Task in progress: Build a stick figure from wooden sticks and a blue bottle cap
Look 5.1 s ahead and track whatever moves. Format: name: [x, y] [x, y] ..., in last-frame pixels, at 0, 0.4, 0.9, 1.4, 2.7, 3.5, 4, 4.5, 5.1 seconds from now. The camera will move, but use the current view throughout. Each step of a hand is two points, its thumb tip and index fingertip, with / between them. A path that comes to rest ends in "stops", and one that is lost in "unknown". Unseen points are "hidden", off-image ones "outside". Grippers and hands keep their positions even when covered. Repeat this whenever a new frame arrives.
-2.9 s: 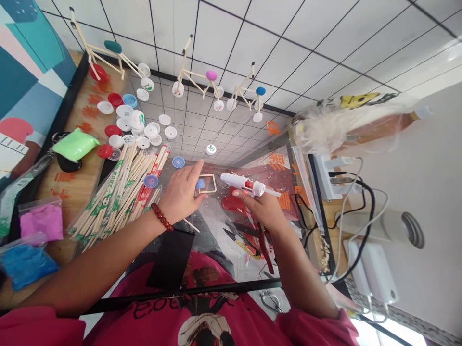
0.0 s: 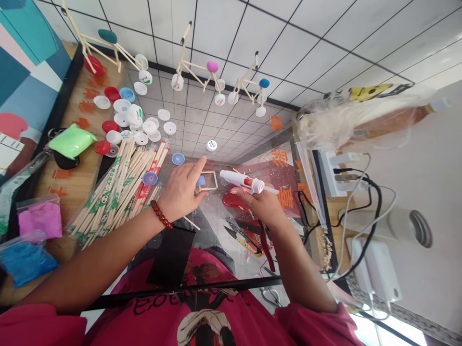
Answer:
white hot glue gun: [243, 182] [244, 183] [248, 186] [247, 194] [247, 198] stops
right hand: [231, 188]/[229, 181] [233, 191]/[233, 186] [237, 193]/[236, 190] [237, 202]/[238, 203] [237, 205]/[241, 210] [236, 205]/[236, 207] stops

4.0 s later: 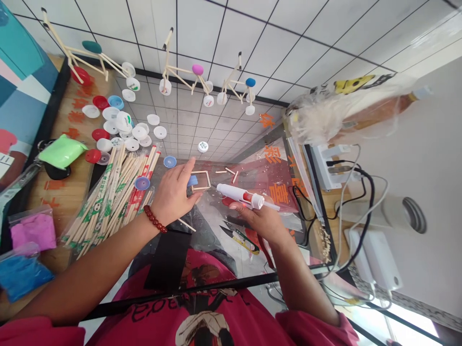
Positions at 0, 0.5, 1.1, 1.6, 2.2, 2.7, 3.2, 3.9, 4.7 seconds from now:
white hot glue gun: [240, 195] [239, 196] [239, 197] [239, 196] [242, 196] [248, 192] [268, 181] [287, 168] [278, 177]
left hand: [198, 191]/[198, 157] [198, 188]/[197, 157] [198, 189]/[197, 158] [198, 189]/[197, 157] [197, 189]/[197, 158] [197, 189]/[197, 158] [197, 189]/[197, 157] [197, 194]/[193, 153] [157, 206]/[151, 177]
right hand: [229, 203]/[232, 205] [228, 203]/[230, 206] [228, 204]/[230, 206] [228, 204]/[229, 204] [231, 204]/[232, 205] [236, 200]/[238, 204] [252, 188]/[251, 191] [273, 174]/[272, 173] [274, 211]/[275, 209]

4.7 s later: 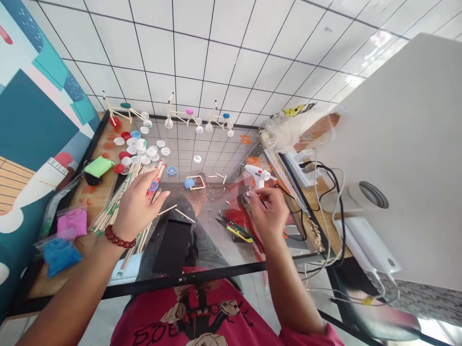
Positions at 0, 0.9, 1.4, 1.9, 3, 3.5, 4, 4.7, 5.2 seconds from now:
black rectangular sheet: [173, 246] [173, 246] [173, 246] [173, 246] [185, 233] [184, 234] [180, 223] [174, 236] [174, 231]
left hand: [166, 191]/[163, 169] [164, 206]/[163, 207] [170, 214]/[170, 213] [175, 223]/[178, 223] [179, 213]/[179, 216] [185, 218]/[183, 213] [168, 204]/[170, 203] [183, 216]/[180, 216] [179, 217]/[178, 205]
right hand: [251, 193]/[253, 194] [206, 210]/[205, 209] [188, 210]/[186, 211] [180, 230]/[183, 217] [190, 214]/[185, 208] [186, 216]/[185, 214] [193, 211]/[196, 214] [182, 222]/[189, 220] [184, 217]/[188, 219]

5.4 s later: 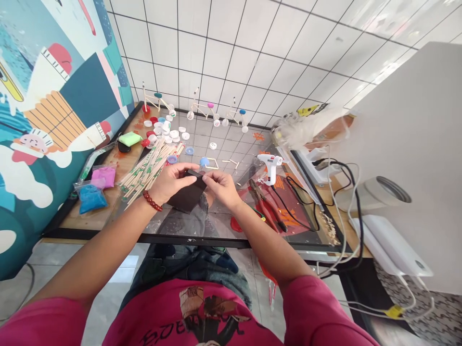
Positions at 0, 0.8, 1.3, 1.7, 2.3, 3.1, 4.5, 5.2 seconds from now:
black rectangular sheet: [188, 193] [190, 195] [190, 192] [189, 196] [193, 198] [196, 197] [193, 192] [197, 205]
left hand: [199, 179]/[200, 168] [200, 176]/[197, 178] [198, 172]/[195, 174] [202, 177]/[199, 176] [203, 176]/[198, 177] [202, 177]/[198, 178] [202, 177]/[198, 178] [209, 187]/[207, 188]
right hand: [202, 177]/[204, 184] [200, 177]/[203, 185] [204, 174]/[202, 179] [201, 177]/[201, 183] [203, 176]/[207, 185] [204, 182]/[206, 184] [244, 193]/[246, 196] [212, 190]/[214, 187]

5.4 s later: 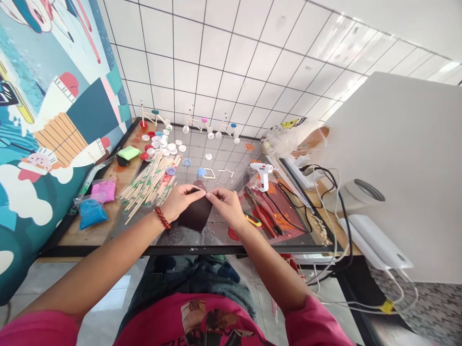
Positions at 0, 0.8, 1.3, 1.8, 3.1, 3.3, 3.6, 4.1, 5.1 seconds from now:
black rectangular sheet: [196, 211] [198, 211] [197, 209] [198, 210] [195, 221] [196, 220] [195, 223] [197, 231] [194, 242]
yellow and green thread snips: [252, 219] [252, 219] [243, 214] [241, 199] [227, 214] [227, 213] [226, 214] [229, 217] [226, 226]
left hand: [208, 193]/[206, 194] [208, 192]/[205, 192] [207, 195]/[204, 191] [207, 190]/[204, 195] [212, 204]/[213, 202] [211, 205]/[214, 202] [211, 199]/[211, 204] [212, 213]/[213, 210] [209, 224]/[213, 224]
right hand: [206, 194]/[207, 200] [208, 192]/[207, 196] [252, 218]/[251, 217] [245, 211]/[243, 208] [235, 218]/[222, 217] [235, 218]/[222, 217] [233, 219]/[223, 222] [236, 217]/[234, 234] [229, 223]/[221, 236]

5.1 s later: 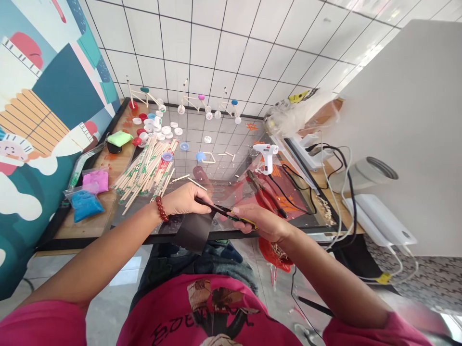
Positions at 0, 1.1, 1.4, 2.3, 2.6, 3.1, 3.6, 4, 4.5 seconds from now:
black rectangular sheet: [195, 230] [198, 219] [200, 211] [201, 221] stops
left hand: [211, 211]/[215, 211] [214, 207]/[214, 199] [215, 190]/[214, 194] [215, 201]/[216, 201] [215, 203]/[216, 204] [215, 204]/[214, 206] [215, 200]/[215, 200] [216, 203]/[215, 203] [216, 203]/[215, 204]
right hand: [232, 209]/[224, 222] [233, 206]/[226, 216] [236, 203]/[229, 213] [231, 206]/[231, 211] [232, 207]/[231, 211] [230, 208]/[230, 210] [233, 204]/[233, 206] stops

